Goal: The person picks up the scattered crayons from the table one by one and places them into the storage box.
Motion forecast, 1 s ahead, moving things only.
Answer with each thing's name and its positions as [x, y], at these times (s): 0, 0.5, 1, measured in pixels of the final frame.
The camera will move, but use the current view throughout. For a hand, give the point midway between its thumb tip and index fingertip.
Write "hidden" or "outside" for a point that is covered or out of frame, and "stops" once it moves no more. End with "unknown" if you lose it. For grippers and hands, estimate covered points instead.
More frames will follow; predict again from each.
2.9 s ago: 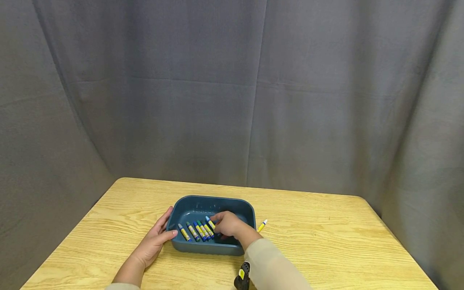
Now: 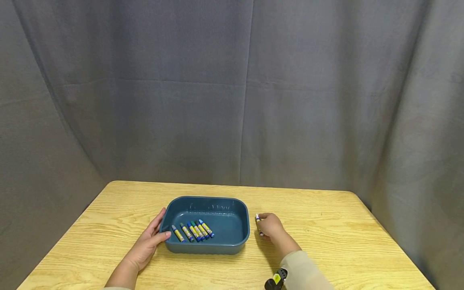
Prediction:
white crayon with yellow wrapper: [259, 225] [254, 204] [227, 201]
right hand: [259, 215] [253, 197] [227, 195]

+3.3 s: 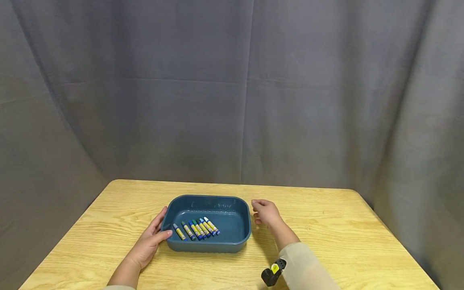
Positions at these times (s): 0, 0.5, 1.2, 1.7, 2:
pale blue-gray crayon with yellow wrapper: hidden hidden [253, 223] [258, 205] [248, 197]
right hand: [252, 201] [250, 212] [254, 217] [257, 199] [248, 192]

